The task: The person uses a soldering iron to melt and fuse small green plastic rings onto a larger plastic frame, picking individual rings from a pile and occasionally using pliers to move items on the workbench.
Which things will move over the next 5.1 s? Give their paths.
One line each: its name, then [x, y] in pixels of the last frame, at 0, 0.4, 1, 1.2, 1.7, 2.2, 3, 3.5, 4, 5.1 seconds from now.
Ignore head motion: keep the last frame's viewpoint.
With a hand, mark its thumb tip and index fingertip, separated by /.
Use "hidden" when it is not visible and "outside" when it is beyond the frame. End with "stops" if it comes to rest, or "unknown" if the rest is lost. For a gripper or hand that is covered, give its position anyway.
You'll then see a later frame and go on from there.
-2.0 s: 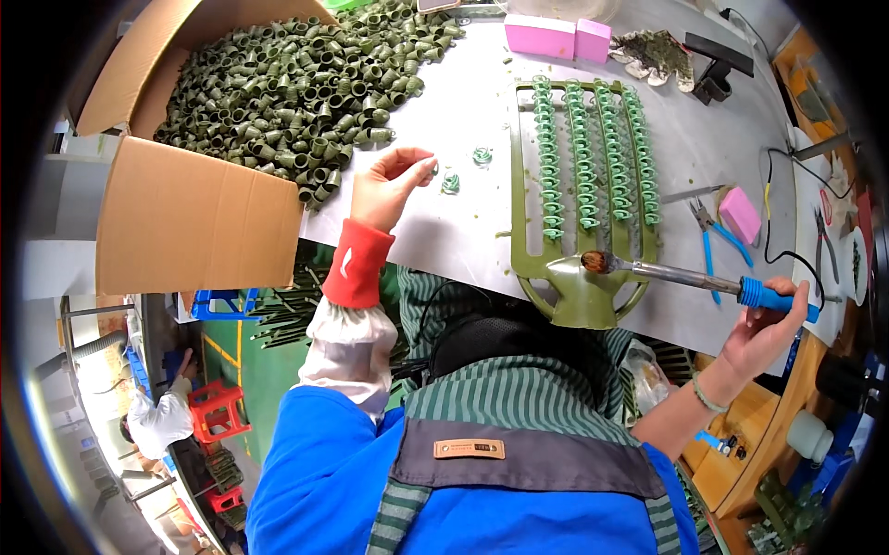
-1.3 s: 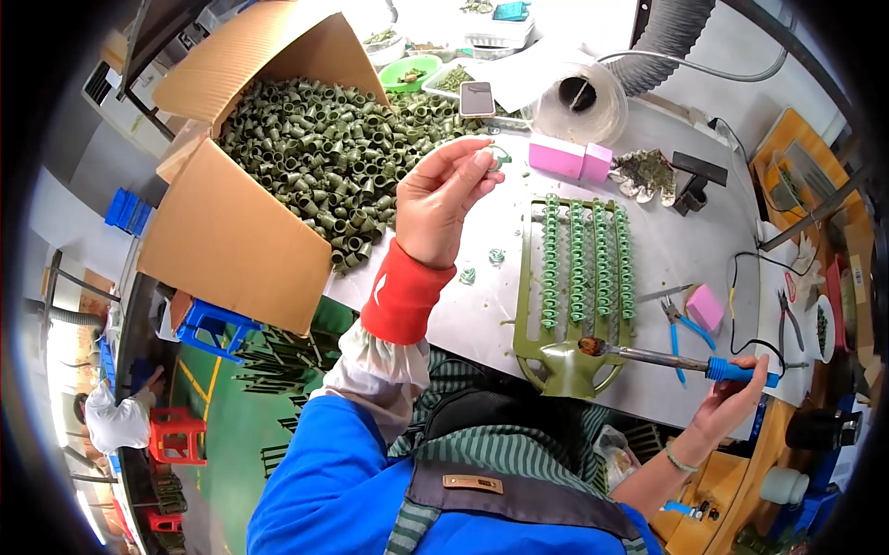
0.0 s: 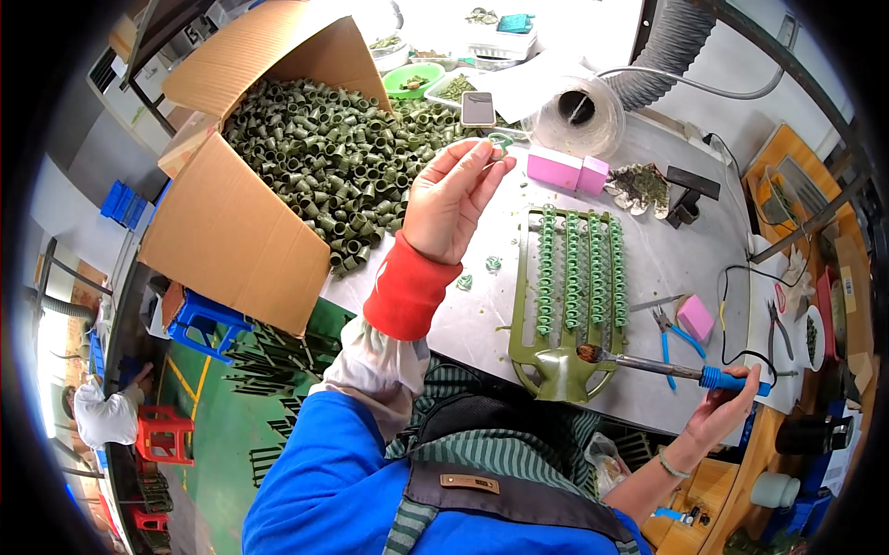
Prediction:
small green plastic ring: [500, 143] [495, 145] [490, 208] [484, 232] [474, 268] [463, 289] [454, 298] stops
left hand: [475, 155]/[486, 145] [469, 155]/[484, 147] [471, 205]/[477, 191] [468, 230]/[477, 217] [460, 266]/[471, 255] [456, 285]/[465, 278] [446, 293]/[454, 287] stops

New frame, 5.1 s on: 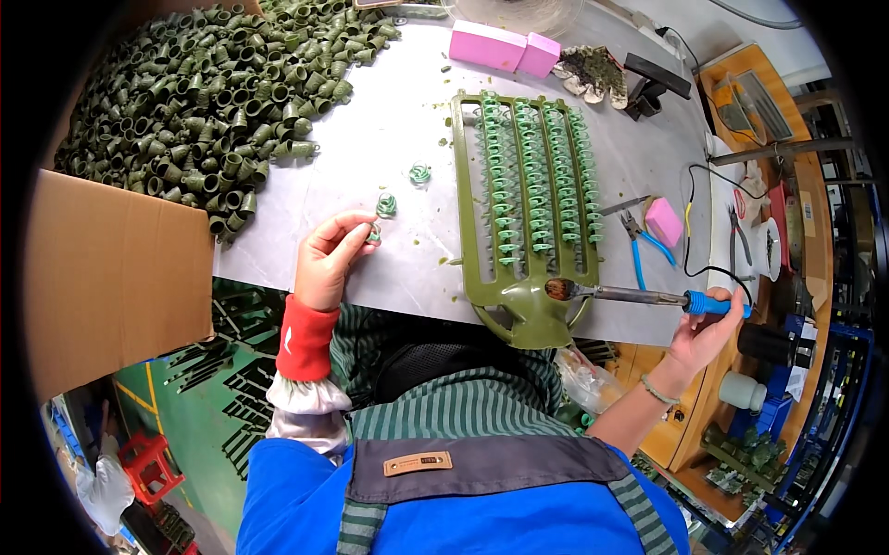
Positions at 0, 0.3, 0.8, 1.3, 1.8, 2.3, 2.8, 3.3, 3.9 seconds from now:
small green plastic ring: [374, 233] [374, 233] [373, 234] [369, 236] [364, 231] [363, 229] [321, 78] [324, 25] [322, 20]
left hand: [362, 229]/[371, 216] [362, 229]/[370, 217] [361, 230]/[370, 216] [358, 232]/[365, 218] [349, 228]/[355, 220] [348, 227]/[354, 219] [283, 105]/[290, 76] [274, 59]/[285, 27] [271, 63]/[275, 26]

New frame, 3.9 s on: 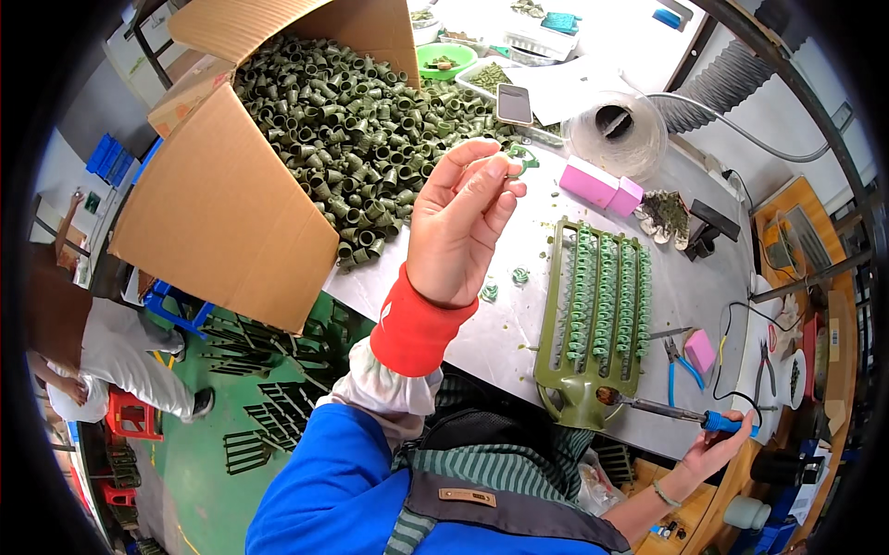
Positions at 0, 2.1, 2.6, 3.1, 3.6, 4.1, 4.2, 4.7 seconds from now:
blue-handled soldering iron: [681, 413] [675, 409] [673, 410] [672, 411] [672, 412] [672, 410] [672, 410] [693, 392]
small green plastic ring: [524, 157] [464, 292] [466, 305] [467, 309] [469, 310] [465, 304] hidden hidden
left hand: [488, 169]/[494, 144] [453, 287]/[456, 278] [460, 302]/[462, 296] [462, 305]/[465, 299] [465, 307]/[466, 302] [465, 299]/[464, 291] [473, 292]/[468, 284] [491, 291]/[482, 289]
right hand: [753, 416]/[736, 421] [751, 408]/[733, 415] [749, 407]/[731, 414] [748, 407]/[731, 415] [748, 408]/[729, 417] [749, 407]/[730, 414] [748, 406]/[729, 414] [761, 401]/[745, 404]

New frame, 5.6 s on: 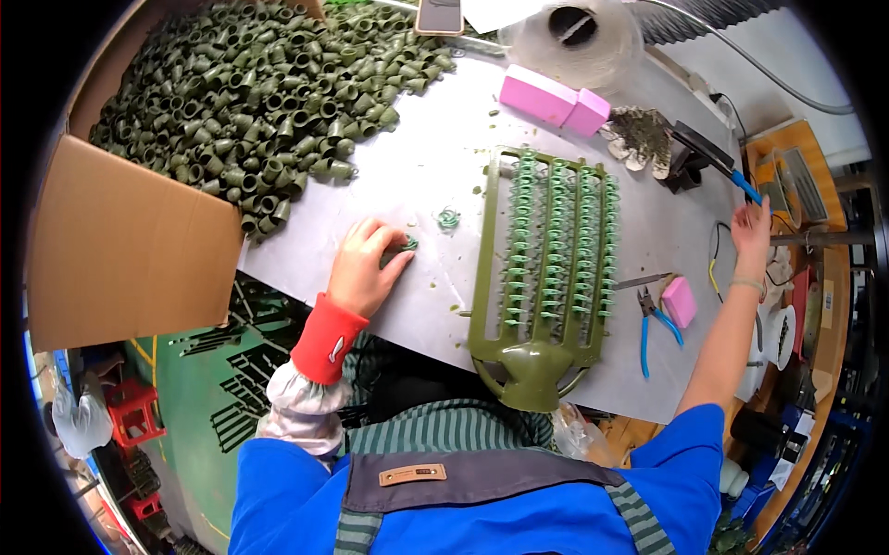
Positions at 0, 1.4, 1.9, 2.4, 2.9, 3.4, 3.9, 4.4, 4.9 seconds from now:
tangled green plastic rings: [408, 244] [366, 243] [373, 252] [377, 251] [378, 251] [339, 234] [313, 232] stops
tangled green plastic rings: [449, 219] [449, 219] [449, 219] [449, 219] [449, 219] [449, 219] [415, 218] [387, 227] [389, 220]
left hand: [407, 253]/[401, 243] [355, 249]/[366, 234] [360, 257]/[367, 249] [367, 262]/[373, 252] [367, 258]/[373, 245] [336, 241]/[340, 221] [369, 244]/[376, 225] [379, 237]/[383, 217] [379, 232]/[378, 213]
right hand: [763, 198]/[747, 200] [378, 230]/[376, 243] [379, 242]/[386, 253] [380, 239]/[390, 255] [386, 239]/[390, 256] [417, 208]/[424, 199] [429, 219]/[432, 212] [393, 219]/[392, 217] [402, 218]/[401, 212]

